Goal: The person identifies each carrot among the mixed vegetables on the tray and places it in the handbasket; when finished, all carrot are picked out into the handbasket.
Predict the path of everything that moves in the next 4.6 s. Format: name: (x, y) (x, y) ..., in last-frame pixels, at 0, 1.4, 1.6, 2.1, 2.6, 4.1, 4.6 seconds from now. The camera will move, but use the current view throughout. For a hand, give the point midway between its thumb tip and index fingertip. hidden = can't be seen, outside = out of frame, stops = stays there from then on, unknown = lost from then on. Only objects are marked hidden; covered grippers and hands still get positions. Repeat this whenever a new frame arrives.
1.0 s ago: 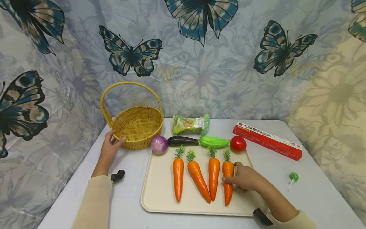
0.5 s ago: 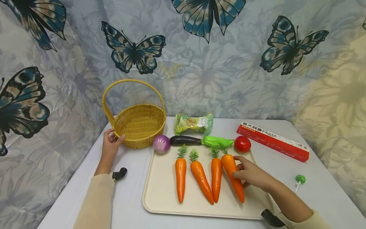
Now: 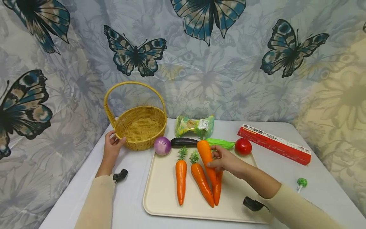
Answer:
orange toy carrot: (208, 160) (139, 121) (135, 125) (134, 132) stops
orange toy carrot: (218, 183) (218, 183) (218, 183) (218, 183) (218, 183) (218, 179) (210, 165)
right hand: (212, 157) (143, 121) (141, 125) (142, 129) (155, 125) (224, 174) (215, 159)

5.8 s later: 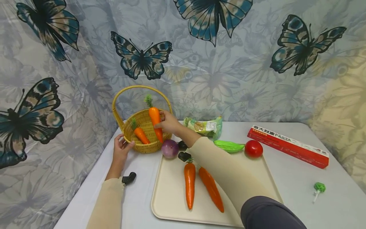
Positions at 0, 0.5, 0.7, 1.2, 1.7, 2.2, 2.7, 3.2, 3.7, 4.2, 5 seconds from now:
orange toy carrot: (157, 123) (149, 126) (149, 128) (150, 133) stops
orange toy carrot: (211, 187) (211, 187) (211, 187) (211, 187) (211, 187) (211, 187) (211, 187) (213, 188) (193, 160) (175, 136) (157, 120)
right hand: (160, 120) (154, 124) (154, 126) (155, 127) (176, 130) (207, 155) (213, 173) (213, 175) (195, 152) (176, 129) (161, 114)

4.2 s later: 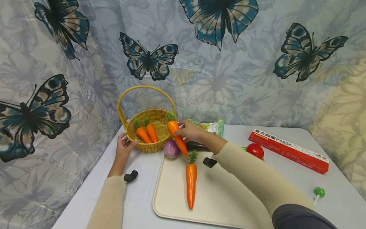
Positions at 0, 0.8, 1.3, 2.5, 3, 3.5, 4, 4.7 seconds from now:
orange toy carrot: (178, 137) (160, 120) (161, 123) (160, 131) stops
orange toy carrot: (191, 183) (191, 183) (191, 183) (191, 183) (191, 183) (191, 183) (188, 171) (172, 136)
right hand: (179, 130) (165, 115) (166, 119) (185, 148) (197, 169) (195, 176) (191, 163) (175, 132)

